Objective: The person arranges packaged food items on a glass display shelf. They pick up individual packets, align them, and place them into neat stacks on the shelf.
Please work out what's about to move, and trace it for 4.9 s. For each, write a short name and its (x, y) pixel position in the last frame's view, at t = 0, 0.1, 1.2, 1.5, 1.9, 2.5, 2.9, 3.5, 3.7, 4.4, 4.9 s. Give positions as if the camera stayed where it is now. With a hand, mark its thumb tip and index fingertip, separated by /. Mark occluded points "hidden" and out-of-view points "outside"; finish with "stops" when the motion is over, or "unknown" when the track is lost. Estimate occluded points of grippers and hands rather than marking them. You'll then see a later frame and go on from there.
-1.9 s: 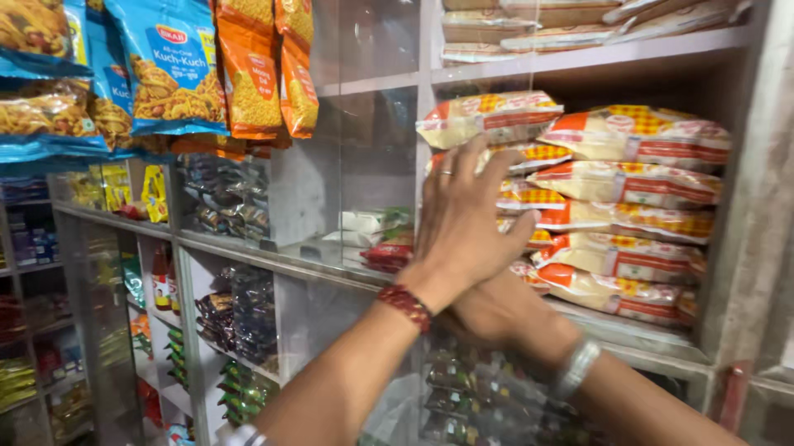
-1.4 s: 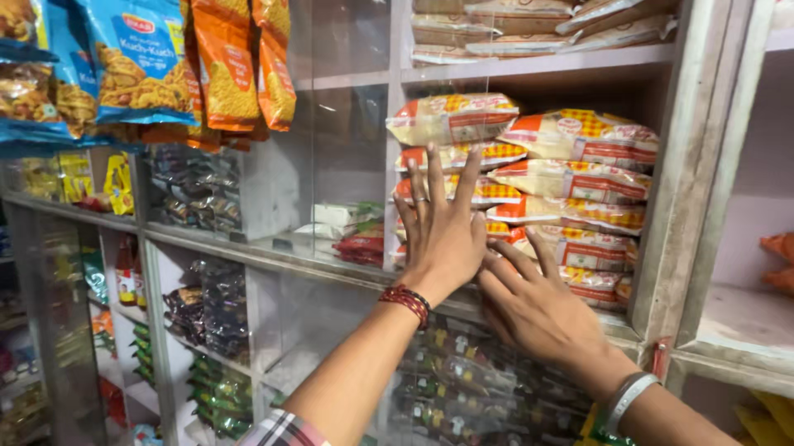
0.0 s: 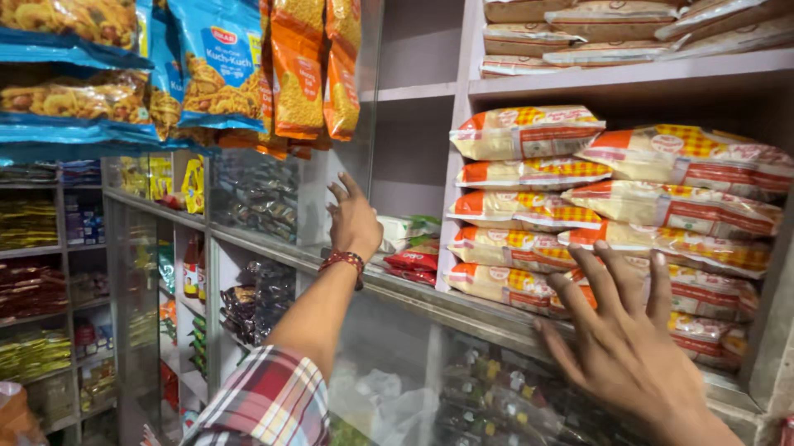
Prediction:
sliding glass door panel: (298, 155) (297, 154) (311, 92) stops
left hand: (374, 219)/(339, 175) (373, 218)/(340, 175) (515, 247)/(507, 178) (497, 181)/(481, 111) (519, 87)/(500, 12) (537, 40)/outside (538, 33)/outside (539, 35)/outside (536, 33)/outside (534, 37)/outside (532, 42)/outside
right hand: (544, 326)/(563, 274) (544, 328)/(563, 273) (590, 277)/(591, 233) (600, 120)/(600, 68) outside (632, 8)/outside (646, 10)/outside (669, 8)/outside (665, 8)/outside outside outside

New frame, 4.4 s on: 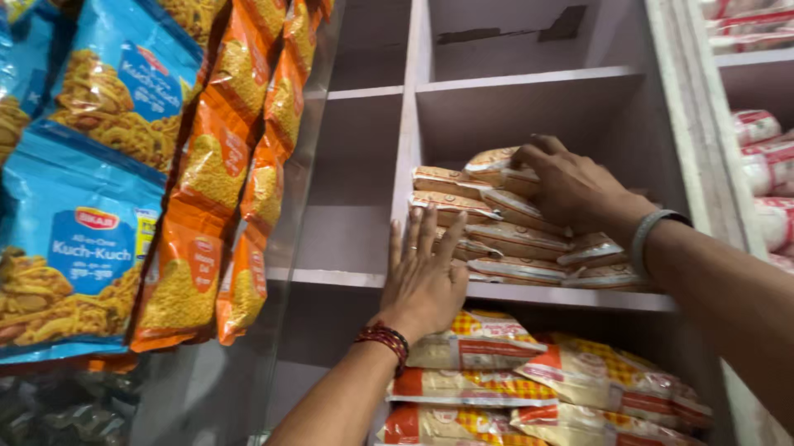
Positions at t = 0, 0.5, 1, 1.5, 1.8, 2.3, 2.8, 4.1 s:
tan packet with red lettering: (506, 161) (509, 168) (483, 168) (576, 241) outside outside outside outside
tan packet with red lettering: (527, 183) (531, 187) (552, 195) (712, 293) outside outside outside outside
left hand: (458, 266)/(459, 210) (454, 268)/(454, 212) (530, 189)/(463, 148) (544, 193)/(609, 190) outside outside outside outside/(764, 399)
right hand: (525, 192)/(520, 165) (540, 195)/(532, 188) (541, 170)/(533, 164) (676, 189)/(660, 186) outside unknown

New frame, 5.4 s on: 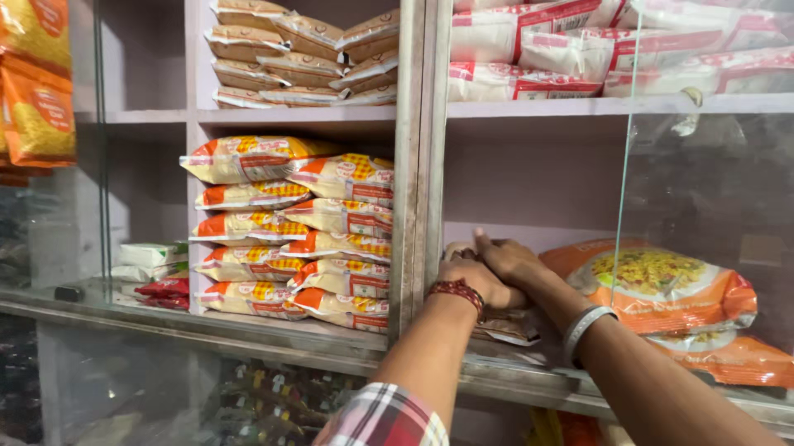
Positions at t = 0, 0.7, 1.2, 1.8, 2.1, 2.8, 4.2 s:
tan packet with red lettering: (478, 266) (470, 286) stops
orange poha packet: (651, 282) (651, 282) (616, 284) (557, 281) (561, 325) outside outside
left hand: (526, 311)/(491, 271) (570, 258)/(549, 284) (607, 261)/(635, 269) (552, 234)/(534, 230) (574, 284)/(546, 276) outside outside
right hand: (479, 233)/(486, 252) (571, 216)/(555, 196) (655, 309)/(654, 226) (658, 341)/(664, 233) (660, 359)/(655, 354) outside outside

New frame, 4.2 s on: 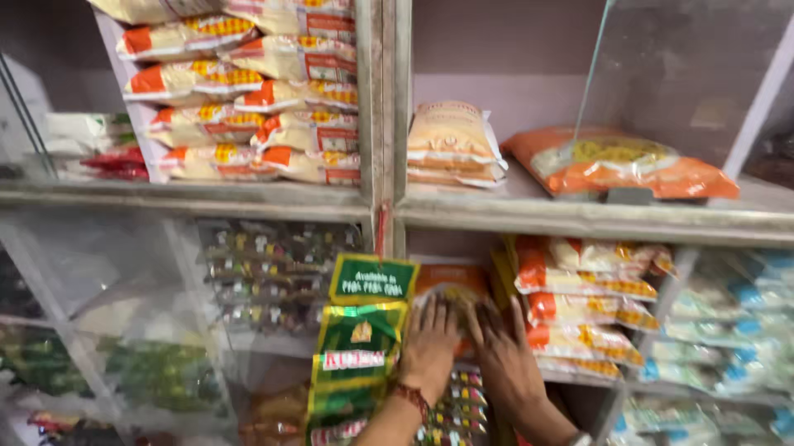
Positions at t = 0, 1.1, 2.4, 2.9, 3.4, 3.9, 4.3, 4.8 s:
orange poha packet: (453, 304) (476, 333) (476, 333) (476, 333) (476, 333) hidden hidden hidden
orange poha packet: (614, 165) (630, 167) (530, 88) (549, 145) (479, 262) (518, 376) (492, 341) (463, 289)
left hand: (451, 335)/(454, 299) (572, 120)/(567, 139) (514, 51)/(506, 60) (519, 71)/(498, 49) (456, 252)/(428, 206) (520, 389)/(437, 272) (469, 417)/(498, 337) (476, 317)/(471, 281)
right hand: (487, 355)/(473, 302) (629, 122)/(672, 50) (637, 128)/(685, 46) (653, 119)/(554, 121) (523, 278)/(563, 167) (551, 377)/(557, 320) (511, 332)/(509, 294) (496, 342)/(481, 292)

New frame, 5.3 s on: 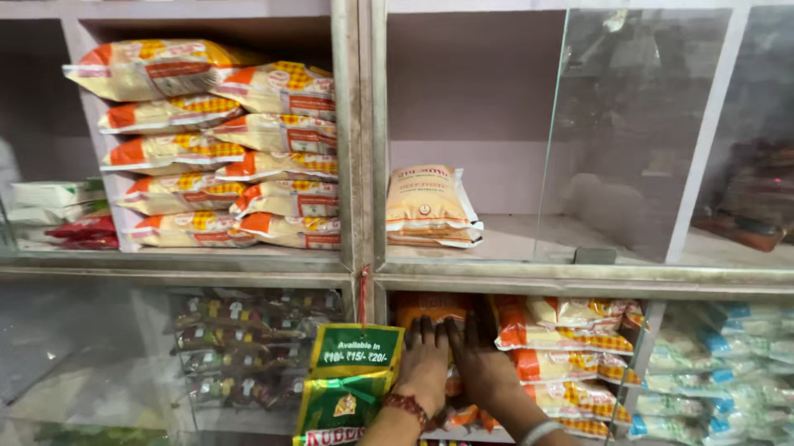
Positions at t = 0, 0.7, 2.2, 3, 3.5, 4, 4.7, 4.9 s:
left hand: (440, 395)/(438, 318) (441, 370)/(430, 335) (32, 141)/(15, 111) outside outside outside outside outside
right hand: (456, 397)/(452, 316) (426, 335)/(429, 315) (121, 145)/(140, 118) outside outside outside outside outside

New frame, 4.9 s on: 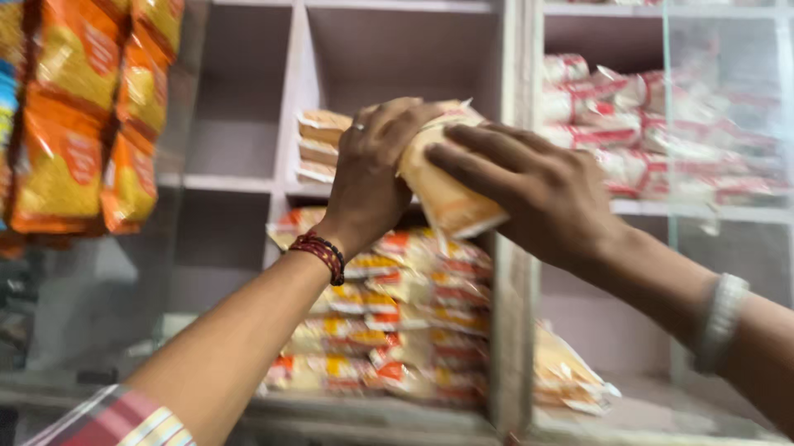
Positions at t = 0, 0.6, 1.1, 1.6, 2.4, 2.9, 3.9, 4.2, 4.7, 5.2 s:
tan packet with red lettering: (453, 173) (673, 317) (616, 375) (637, 390) (609, 369) stops
tan packet with red lettering: (399, 135) (399, 135) (399, 135) (399, 135) (399, 135) (394, 123) (394, 115) (386, 121) (412, 168) (438, 116)
left hand: (419, 157)/(437, 109) (615, 323)/(625, 287) (573, 415)/(561, 372) (577, 412)/(551, 349) (441, 195)/(449, 156) (384, 152)/(351, 96) (381, 166)/(345, 101) (383, 159)/(353, 87) (393, 171)/(372, 98) (458, 200)/(427, 141)
right hand: (464, 207)/(438, 146) (722, 347)/(702, 285) (618, 394)/(596, 354) (613, 419)/(598, 397) (504, 198)/(494, 172) (409, 139)/(414, 111) (395, 127)/(403, 103) (397, 134)/(387, 94) (437, 184)/(411, 137) (472, 130)/(484, 83)

